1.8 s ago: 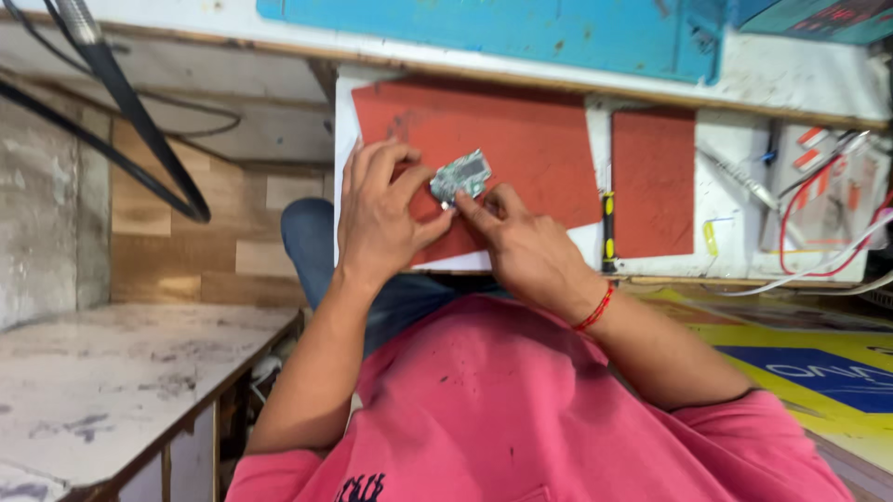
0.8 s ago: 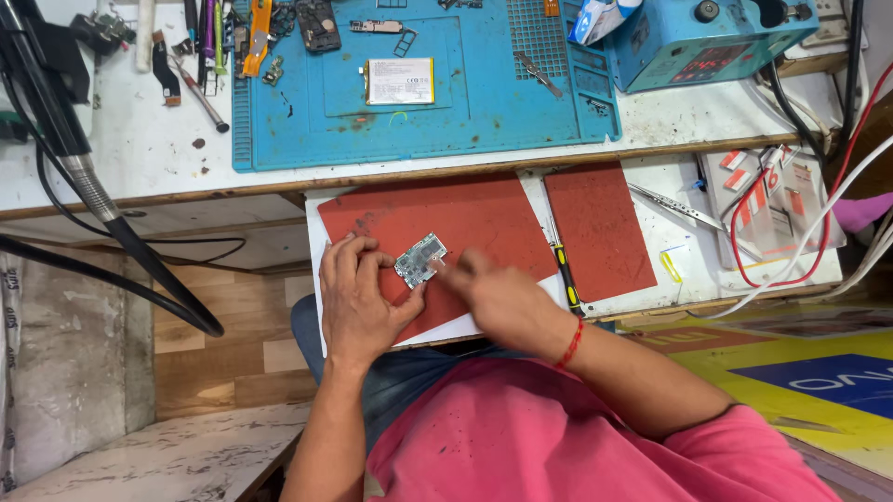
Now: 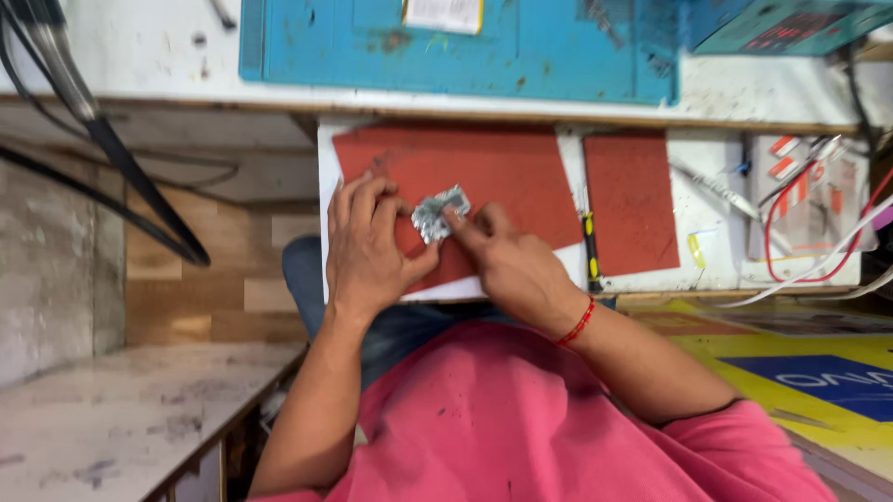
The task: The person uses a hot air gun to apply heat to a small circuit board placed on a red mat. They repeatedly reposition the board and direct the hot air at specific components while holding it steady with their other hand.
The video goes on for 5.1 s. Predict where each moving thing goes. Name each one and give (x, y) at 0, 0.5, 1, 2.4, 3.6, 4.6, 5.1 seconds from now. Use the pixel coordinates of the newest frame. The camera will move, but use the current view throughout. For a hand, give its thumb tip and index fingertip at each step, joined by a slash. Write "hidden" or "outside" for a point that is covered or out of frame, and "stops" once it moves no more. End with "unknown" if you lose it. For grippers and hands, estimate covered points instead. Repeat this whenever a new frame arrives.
purple and teal toothbrush: (441, 208) (444, 201) (451, 189) (441, 214) (442, 209) (447, 207) (437, 213)
right hand: (489, 253)/(453, 208) (491, 249)/(456, 206) (495, 238)/(465, 195) (489, 255)/(452, 213) (488, 250)/(449, 206) (496, 253)/(459, 212) (484, 253)/(444, 214)

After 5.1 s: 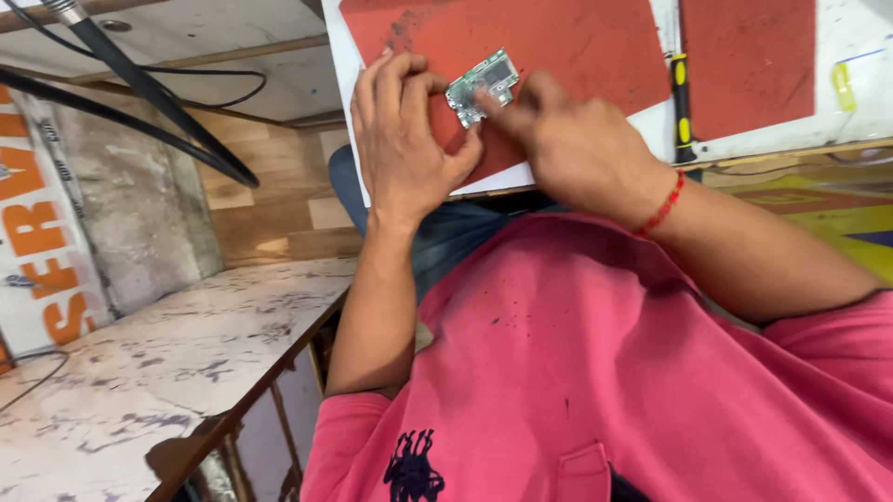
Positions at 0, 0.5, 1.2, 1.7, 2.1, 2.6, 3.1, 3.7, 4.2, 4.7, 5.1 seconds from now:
small green circuit board: (481, 88) (467, 93) (463, 88) (468, 86) (464, 87) (464, 84) (465, 94) (463, 87) (467, 95) stops
purple and teal toothbrush: (473, 93) (458, 102) (466, 105) (465, 97) (484, 43) (462, 66) (470, 55) (462, 107) (465, 114) (467, 115) (479, 63)
left hand: (468, 124)/(437, 85) (458, 129)/(424, 96) (457, 125)/(420, 93) (459, 125)/(422, 93) (461, 127)/(426, 98) (461, 126)/(422, 90) (464, 137)/(431, 97) (458, 130)/(426, 92) (461, 136)/(424, 103) stops
right hand: (535, 137)/(482, 93) (523, 133)/(464, 90) (529, 142)/(470, 97) (532, 128)/(467, 86) (536, 100)/(499, 49) (530, 119)/(482, 72) (528, 100)/(478, 53) (522, 130)/(463, 96) (521, 136)/(465, 97) (525, 136)/(470, 95) (538, 120)/(497, 74)

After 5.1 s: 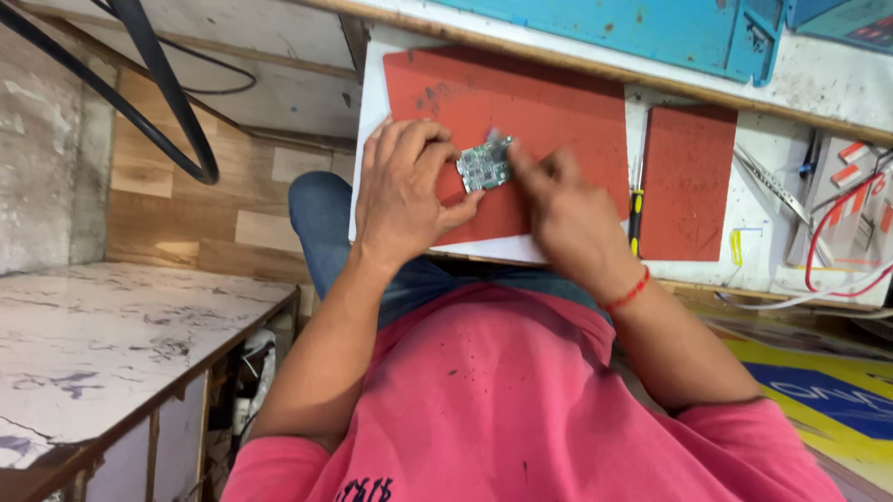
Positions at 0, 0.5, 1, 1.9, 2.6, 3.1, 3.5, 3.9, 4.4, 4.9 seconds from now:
purple and teal toothbrush: (502, 142) (509, 134) (492, 163) (510, 153) (485, 178) (481, 175) (492, 176) (502, 155) (506, 142) (488, 156)
right hand: (538, 204)/(515, 156) (541, 195)/(523, 147) (537, 211)/(507, 170) (539, 202)/(513, 146) (538, 219)/(497, 172) (533, 210)/(488, 168) (546, 208)/(505, 157) (548, 208)/(516, 160) (549, 198)/(522, 155) (530, 208)/(501, 164)

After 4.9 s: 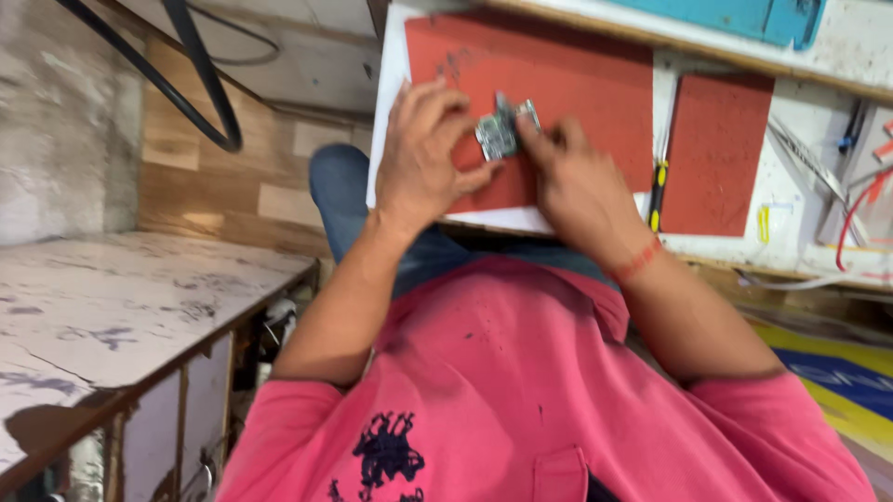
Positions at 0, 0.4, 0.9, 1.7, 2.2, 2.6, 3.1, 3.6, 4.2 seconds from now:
small green circuit board: (507, 131) (519, 118) (514, 121) (514, 121) (514, 121) (514, 121) (514, 121) (510, 126) (507, 113)
purple and teal toothbrush: (508, 112) (503, 138) (609, 137) (637, 110) stops
black hot air gun: outside outside outside (519, 176) (441, 229) (402, 144) (415, 173) (399, 160) (409, 164)
left hand: (492, 165)/(474, 118) (495, 158)/(478, 111) outside (484, 179)/(415, 154) (450, 209)/(442, 177) (419, 123)/(429, 105) (433, 146)/(435, 124) (430, 138)/(425, 121) (433, 141)/(425, 125)
right hand: (550, 168)/(521, 121) (536, 193)/(507, 139) (624, 166)/(638, 127) (529, 194)/(536, 146) (456, 225)/(465, 182) (565, 168)/(591, 121) (545, 147)/(551, 89) (536, 134)/(526, 88) (532, 130)/(527, 92)

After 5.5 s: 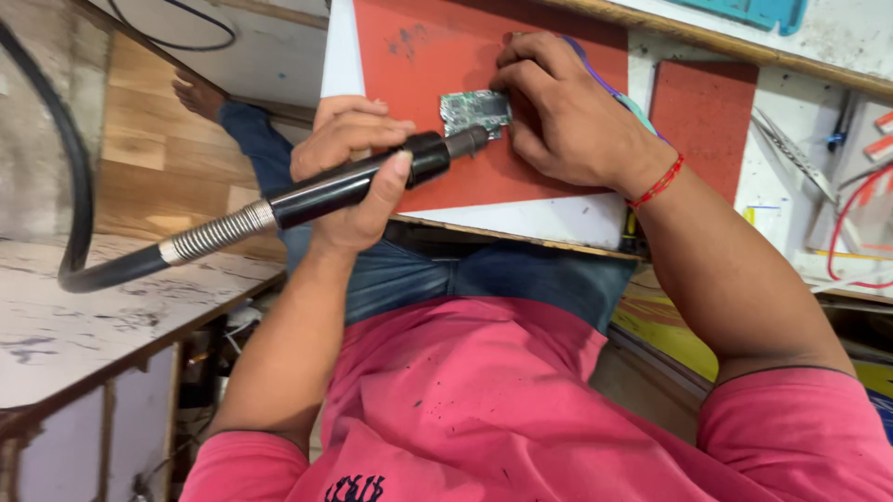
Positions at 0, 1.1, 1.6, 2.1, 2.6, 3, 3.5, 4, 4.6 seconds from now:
small green circuit board: (474, 113) (472, 103) (476, 94) (474, 101) (466, 96) (466, 99) (471, 104) (475, 94) (475, 94)
black hot air gun: (363, 179) (361, 186) (358, 167) (348, 167) (326, 166) (344, 174) (324, 162) (330, 158) (322, 152)
left hand: (403, 153)/(395, 133) (398, 145)/(384, 120) (396, 131)/(385, 109) (393, 138)/(383, 119) (374, 138)/(365, 126) (395, 143)/(379, 124) (369, 131)/(355, 119) (373, 128)/(358, 116) (356, 119)/(345, 111)
right hand: (518, 124)/(498, 81) (514, 119)/(494, 73) (513, 115)/(496, 65) (508, 113)/(493, 65) (504, 113)/(492, 65) (506, 115)/(491, 68) (504, 120)/(489, 73) (523, 267)/(454, 214) (506, 260)/(433, 177)

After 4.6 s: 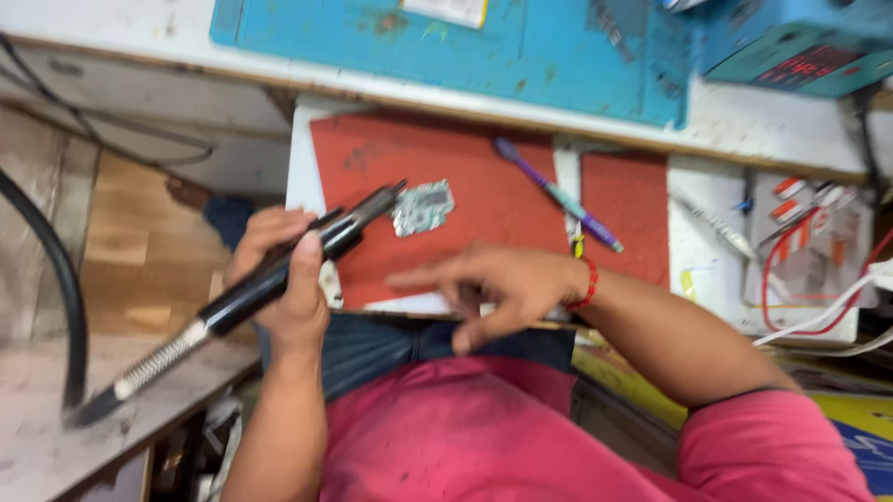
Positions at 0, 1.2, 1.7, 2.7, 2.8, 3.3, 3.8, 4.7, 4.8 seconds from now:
small green circuit board: (423, 208) (414, 211) (417, 208) (412, 224) (410, 221) (404, 218) (404, 220) (403, 220) (411, 220)
black hot air gun: (286, 271) (298, 281) (305, 292) (282, 284) (287, 286) (292, 296) (301, 302) (297, 299) (273, 287)
left hand: (317, 240)/(307, 233) (334, 253)/(320, 242) (337, 259)/(322, 244) (329, 259)/(315, 245) (329, 254)/(314, 243) (331, 265)/(314, 249) (341, 272)/(327, 258) (335, 264)/(319, 250) (317, 255)/(303, 246)
right hand: (460, 353)/(388, 284) (451, 224)/(432, 183) (454, 215)/(438, 183) (448, 225)/(432, 190) (449, 225)/(433, 190) (444, 224)/(428, 188) (443, 220)/(426, 187) stops

